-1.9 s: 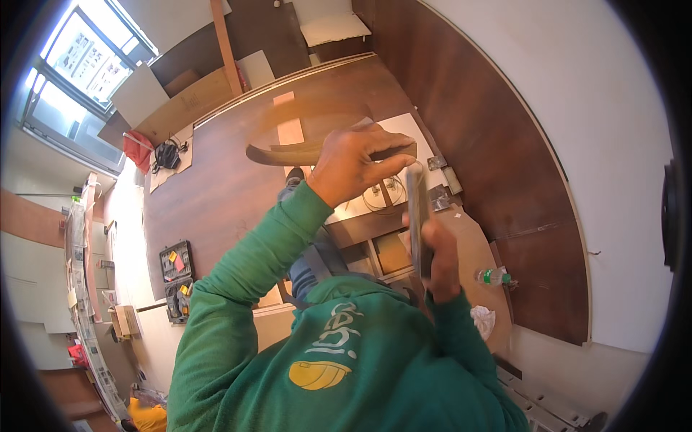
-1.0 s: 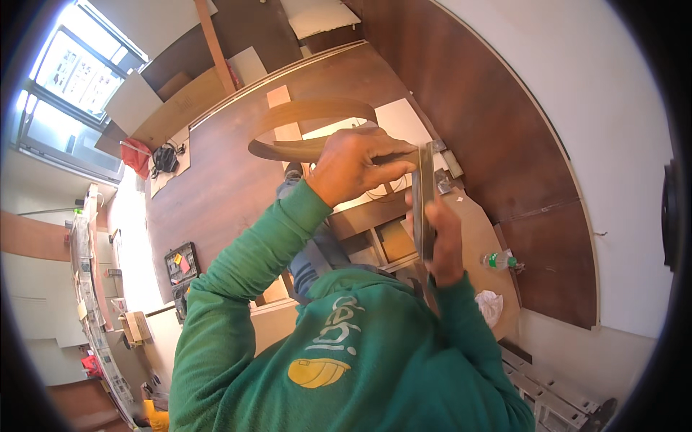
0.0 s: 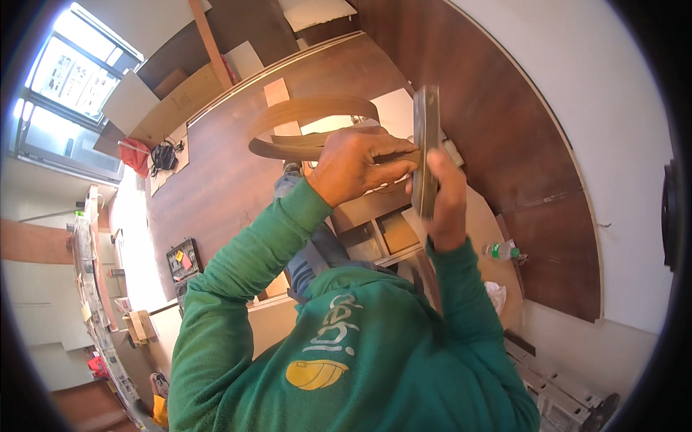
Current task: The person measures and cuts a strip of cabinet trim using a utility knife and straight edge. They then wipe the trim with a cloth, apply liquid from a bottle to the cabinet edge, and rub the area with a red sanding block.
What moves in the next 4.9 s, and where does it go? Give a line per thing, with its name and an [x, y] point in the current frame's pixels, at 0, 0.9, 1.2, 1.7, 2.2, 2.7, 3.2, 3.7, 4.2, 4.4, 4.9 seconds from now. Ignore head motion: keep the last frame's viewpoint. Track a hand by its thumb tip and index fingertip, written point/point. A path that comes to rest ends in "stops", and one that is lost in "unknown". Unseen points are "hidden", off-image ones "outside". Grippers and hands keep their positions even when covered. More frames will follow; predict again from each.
brown edge trim strip: [259, 135] [249, 136] [243, 127] [243, 188] [273, 230] [257, 229] [330, 264] [312, 275] [313, 296] [348, 298] [390, 289]
dark sanding block: [426, 151] [414, 223] [440, 227] [440, 289] [490, 287] [485, 296] stops
black utility knife: hidden [464, 277] [464, 277] [464, 277] [464, 277] [469, 276] [346, 230] [336, 257] [454, 273] [464, 280] [463, 279]
left hand: [407, 169]/[408, 146] [402, 159]/[398, 137] [403, 163]/[401, 141] [313, 209]/[312, 201] [350, 219]/[347, 229] [331, 196]/[332, 200] [325, 213]/[336, 216] [297, 289]/[301, 290] [304, 312]/[307, 309] [334, 310]/[338, 308] [374, 303]/[378, 297]
right hand: [438, 156]/[421, 140] [421, 225]/[414, 202] [451, 231]/[433, 219] [429, 298]/[451, 295] [477, 288]/[497, 289] [460, 284]/[469, 285] [337, 231]/[335, 231] [327, 248]/[332, 259] [447, 280]/[454, 275] [453, 274]/[467, 274] [479, 317]/[476, 321]

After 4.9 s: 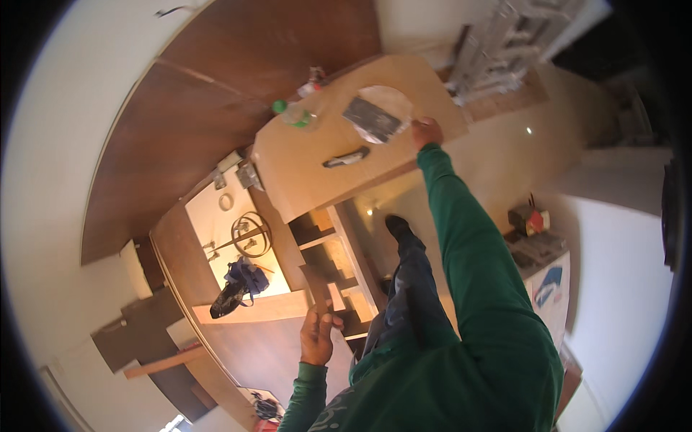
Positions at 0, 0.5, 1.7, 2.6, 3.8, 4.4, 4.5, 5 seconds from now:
brown edge trim strip: [318, 289] [275, 266] [223, 382] [254, 407] [182, 390] [242, 421] [243, 418] outside
white cloth: [389, 104] [399, 90] [254, 404] [279, 419] [223, 387] [125, 341] [95, 305] [278, 429]
left hand: [328, 314]/[328, 302] [293, 292]/[295, 278] [268, 391]/[245, 382] [279, 411]/[239, 418] [252, 400]/[258, 401] outside outside outside/[259, 431]
right hand: [411, 119]/[420, 121] [406, 83]/[408, 86] [261, 396]/[238, 363] [269, 405]/[265, 399] [218, 390]/[211, 380] [127, 373]/[115, 354] [89, 338]/[81, 317] [248, 417]/[251, 417]

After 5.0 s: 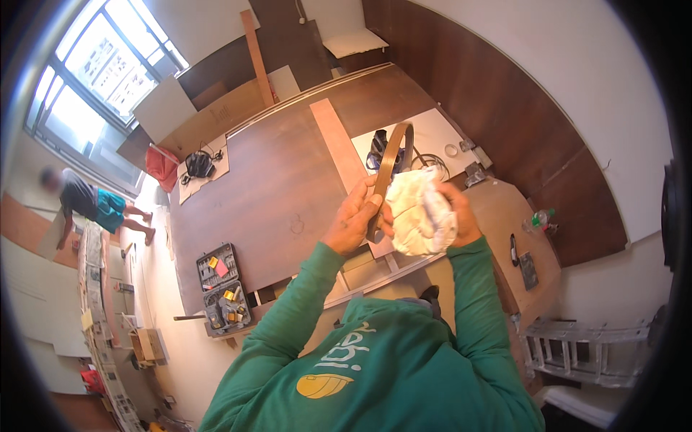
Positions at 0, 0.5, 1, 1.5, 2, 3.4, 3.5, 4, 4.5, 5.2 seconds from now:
brown edge trim strip: [389, 162] [377, 161] [402, 179] [383, 192] [386, 189] [424, 180] [438, 170] [419, 148] [424, 197] [364, 230]
white cloth: [419, 212] [417, 213] [413, 220] [392, 236] [403, 241] [397, 233] [404, 222] [401, 206] [435, 157] [541, 79]
left hand: [381, 196]/[387, 184] [375, 190]/[379, 179] [389, 211]/[394, 195] [391, 220]/[395, 199] [395, 219]/[397, 203] [406, 236]/[404, 230] [403, 232]/[401, 225] [405, 208]/[412, 218] [419, 209]/[426, 214] [365, 233]/[374, 230]
right hand: [439, 182]/[419, 181] [453, 197]/[424, 183] [437, 192]/[410, 186] [391, 206]/[402, 199] [427, 219]/[401, 210] [404, 214]/[397, 208] [409, 205]/[402, 196] [409, 183]/[408, 176] [445, 126]/[445, 122] [564, 47]/[553, 42]

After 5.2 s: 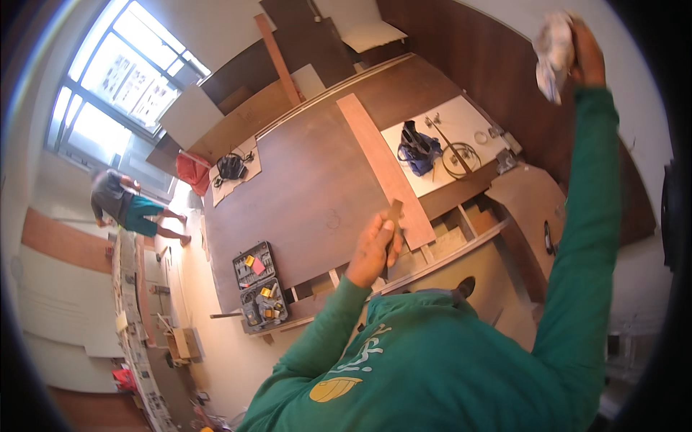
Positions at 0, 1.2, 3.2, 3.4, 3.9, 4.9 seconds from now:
brown edge trim strip: [394, 221] [411, 156] [427, 154] [429, 165] [385, 196] [443, 214]
white cloth: [554, 56] [422, 203] [410, 78] [396, 70] [480, 78] [577, 236]
left hand: [394, 224]/[404, 222] [406, 198]/[418, 191] [425, 178]/[435, 182] [423, 193]/[434, 196] [374, 219]/[381, 218] [426, 210]/[418, 211]
right hand: [570, 20]/[559, 16] [416, 187]/[405, 181] [413, 75]/[410, 69] [402, 69]/[400, 63] [486, 58]/[491, 54] [557, 239]/[562, 242]

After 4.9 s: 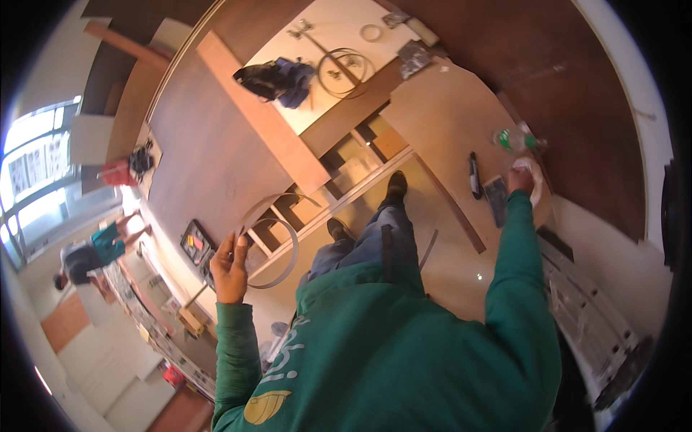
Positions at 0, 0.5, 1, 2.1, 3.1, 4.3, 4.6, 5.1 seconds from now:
brown edge trim strip: [276, 221] [247, 218] [254, 225] [206, 260] [215, 272] [227, 245] [208, 224] [228, 210]
black utility knife: [475, 176] [474, 168] [262, 186] [154, 270] [156, 276] [227, 245] [234, 258] [279, 202]
left hand: [241, 240]/[242, 231] [242, 243]/[260, 254] [250, 246]/[264, 259] [175, 226]/[174, 216] [176, 234]/[178, 230] [234, 210]/[235, 210] [222, 201]/[223, 200] [255, 177]/[253, 180]
right hand: [507, 170]/[514, 172] [469, 173]/[478, 171] [273, 171]/[279, 160] [187, 229]/[191, 226] [193, 234]/[198, 232] [258, 193]/[264, 193] [281, 235]/[283, 223] [319, 199]/[325, 204]

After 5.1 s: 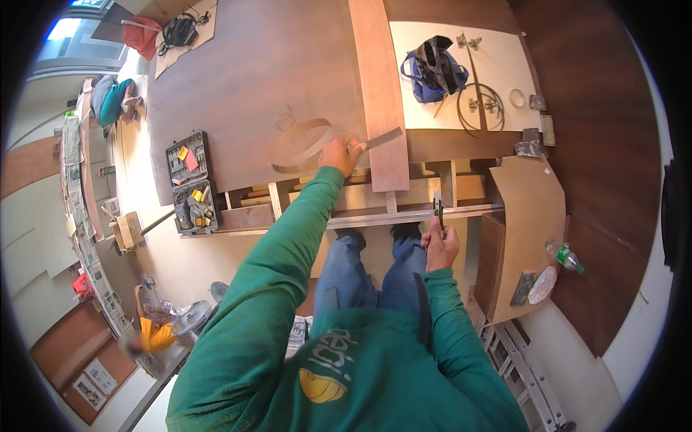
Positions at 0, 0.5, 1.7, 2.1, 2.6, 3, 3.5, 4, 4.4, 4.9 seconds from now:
brown edge trim strip: [297, 160] [339, 135] [337, 109] [333, 105] [347, 130] [342, 129] [335, 126] [341, 129] [335, 128] [333, 129]
black utility knife: [439, 216] [412, 165] [389, 157] [392, 165] [397, 147] [398, 145] [400, 148] [404, 149] [395, 144] [398, 144]
left hand: [363, 147]/[352, 146] [381, 135]/[378, 133] [376, 135]/[368, 132] [372, 133]/[367, 131] [386, 134]/[379, 131] stops
right hand: [434, 220]/[431, 227] [410, 169]/[415, 179] [388, 160]/[394, 161] [388, 169]/[395, 165] [394, 148]/[398, 149] [394, 144]/[398, 151] [394, 147]/[394, 154] [397, 152]/[398, 159] [391, 148]/[396, 151] [393, 147]/[400, 150]

